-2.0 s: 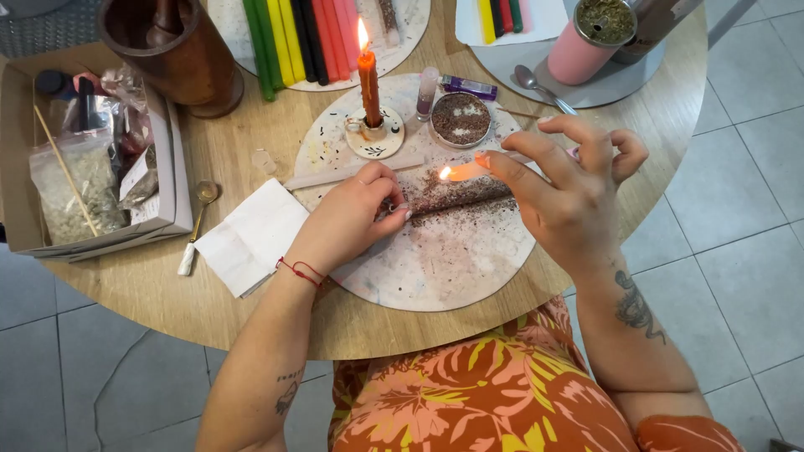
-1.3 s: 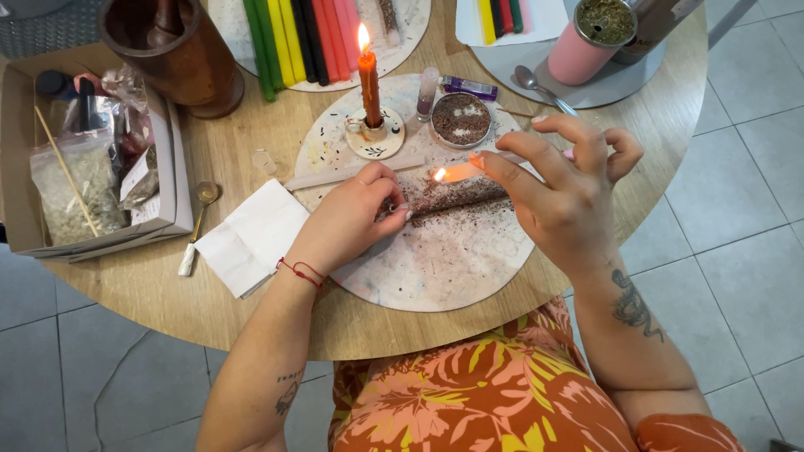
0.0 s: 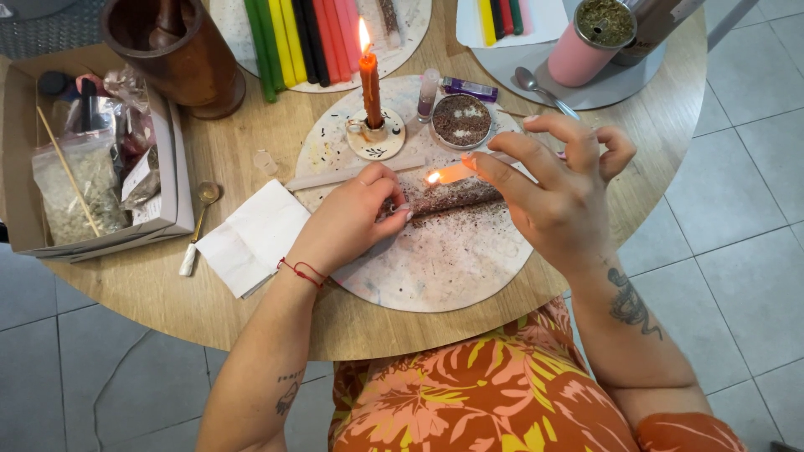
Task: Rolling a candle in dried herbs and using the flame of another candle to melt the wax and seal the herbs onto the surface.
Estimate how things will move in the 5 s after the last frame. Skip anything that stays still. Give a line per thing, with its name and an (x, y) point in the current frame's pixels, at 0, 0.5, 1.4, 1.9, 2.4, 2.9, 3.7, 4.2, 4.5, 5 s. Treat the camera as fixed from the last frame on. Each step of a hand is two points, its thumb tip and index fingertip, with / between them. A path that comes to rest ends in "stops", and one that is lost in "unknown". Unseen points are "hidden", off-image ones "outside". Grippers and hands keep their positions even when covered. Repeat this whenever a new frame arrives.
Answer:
short white candle stub: (457, 172) (458, 172) (453, 172) (453, 172) (449, 170) (447, 172) (445, 172) (440, 172) stops
right hand: (494, 147)/(478, 160) (489, 149)/(474, 161) (487, 148)/(473, 161) (486, 149)/(472, 161) (483, 147)/(467, 157) (484, 148)/(463, 159) (477, 148)/(462, 161) (480, 146)/(458, 161) stops

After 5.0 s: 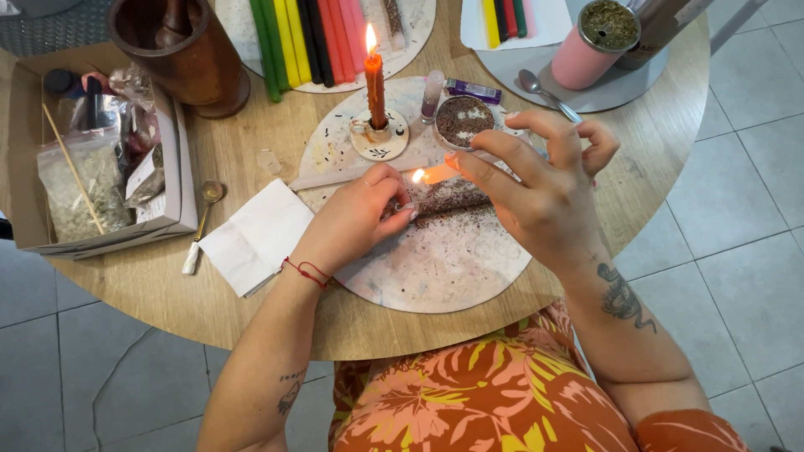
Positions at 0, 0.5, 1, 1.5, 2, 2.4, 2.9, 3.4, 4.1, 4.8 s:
long herb-coated white candle: (461, 200) (461, 200) (461, 197) (459, 198) (460, 196) (462, 195) (470, 250) (470, 196) (473, 198) (471, 190)
short white candle stub: (442, 172) (444, 171) (453, 171) (445, 172) (467, 168) (484, 164) (652, 230) (639, 148) (593, 159) (594, 160)
left hand: (411, 214)/(398, 210) (411, 214)/(398, 210) (410, 208)/(397, 209) (411, 207)/(397, 208) (410, 205)/(396, 208) (411, 204)/(396, 208) (414, 260)/(404, 260) (411, 208)/(402, 197) (409, 212)/(403, 202) (416, 199)/(409, 187)
right hand: (483, 148)/(459, 160) (483, 146)/(460, 158) (480, 148)/(465, 156) (487, 145)/(459, 159) (491, 142)/(478, 155) (497, 143)/(486, 151) (579, 295)/(565, 276) (579, 177)/(605, 184) (530, 191)/(562, 202) (531, 193)/(565, 200)

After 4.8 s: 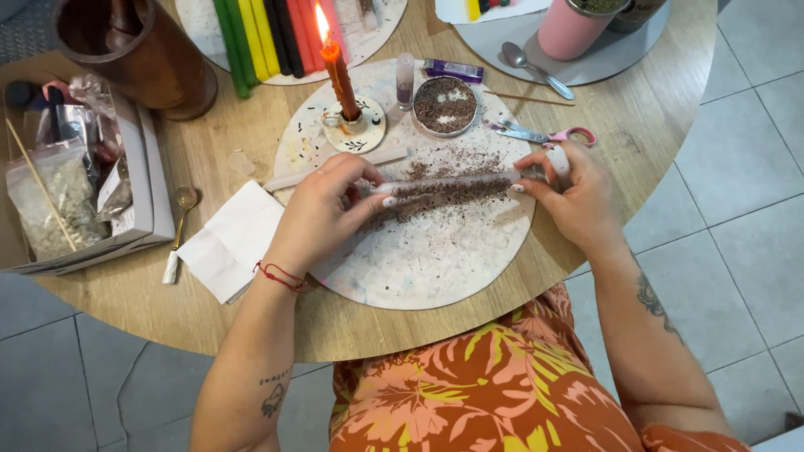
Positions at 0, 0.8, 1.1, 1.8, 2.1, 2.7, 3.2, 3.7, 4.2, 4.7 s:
long herb-coated white candle: (447, 185) (402, 140) (401, 144) (397, 147) (397, 150) (402, 152) (401, 152) (411, 158) (448, 182) (447, 204)
short white candle stub: (558, 159) (500, 160) stops
left hand: (387, 199)/(378, 186) (309, 140)/(307, 127) (299, 142)/(302, 125) (298, 146)/(300, 127) (300, 143)/(303, 123) (301, 146)/(304, 129) (301, 143)/(304, 128) (323, 145)/(324, 129) (385, 195)/(380, 181) (393, 225)/(389, 213)
right hand: (514, 182)/(550, 189) (495, 223)/(506, 182) (445, 234)/(462, 174) (418, 243)/(438, 172) (438, 260)/(431, 199) (431, 230)/(443, 170) (420, 247)/(422, 179) (469, 205)/(481, 144) (527, 175)/(518, 159) (468, 173)/(458, 143)

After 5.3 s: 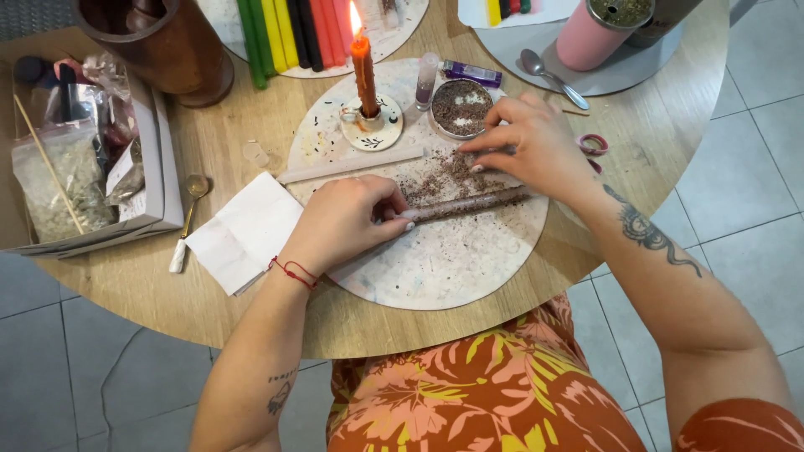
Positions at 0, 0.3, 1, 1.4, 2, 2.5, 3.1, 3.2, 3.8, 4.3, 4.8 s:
long herb-coated white candle: (461, 205) (462, 205) (461, 205) (459, 204) (427, 206) (429, 204) (447, 205) (447, 205) (450, 206) (451, 206) (463, 201)
right hand: (474, 163)/(466, 149) (472, 164)/(470, 158) (459, 180)/(451, 162) (449, 171)/(455, 165) (417, 198)/(431, 192) (419, 200)/(431, 191) (438, 195)/(449, 189) (437, 198)/(446, 192) (448, 194)/(455, 188) (450, 191)/(456, 190) (465, 162)/(465, 157)

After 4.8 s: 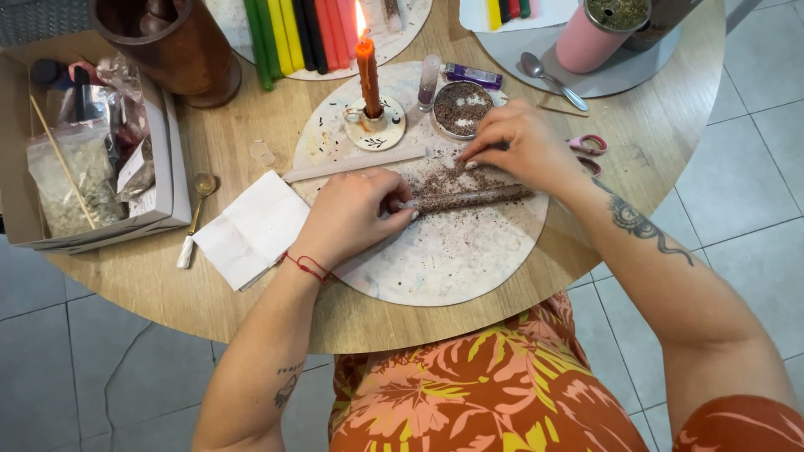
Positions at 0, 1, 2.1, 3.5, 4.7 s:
right hand: (467, 160)/(466, 156) (451, 183)/(462, 175) (468, 192)/(478, 182) (496, 160)/(474, 158) (451, 165)/(450, 158)

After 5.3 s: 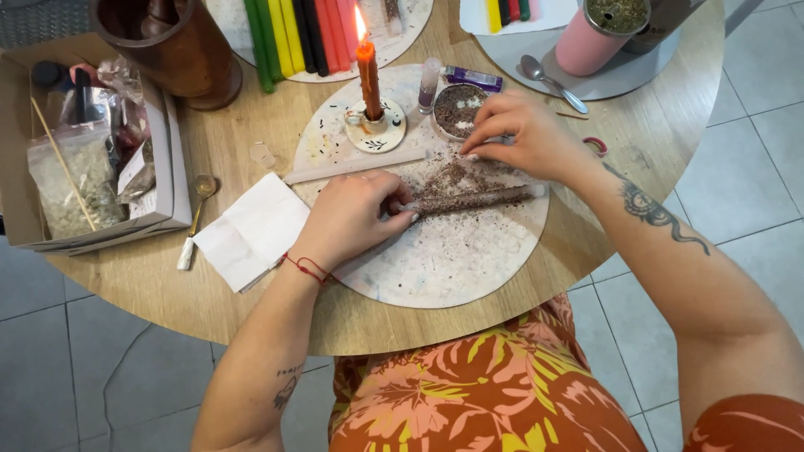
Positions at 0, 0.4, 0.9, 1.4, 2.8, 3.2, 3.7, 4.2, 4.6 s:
right hand: (467, 155)/(466, 149) (455, 175)/(453, 163) (454, 172)/(463, 169) (489, 188)/(499, 182) (508, 187)/(513, 181) (509, 184)/(516, 175) (474, 176)/(473, 163) (454, 178)/(448, 173) (461, 164)/(472, 160)

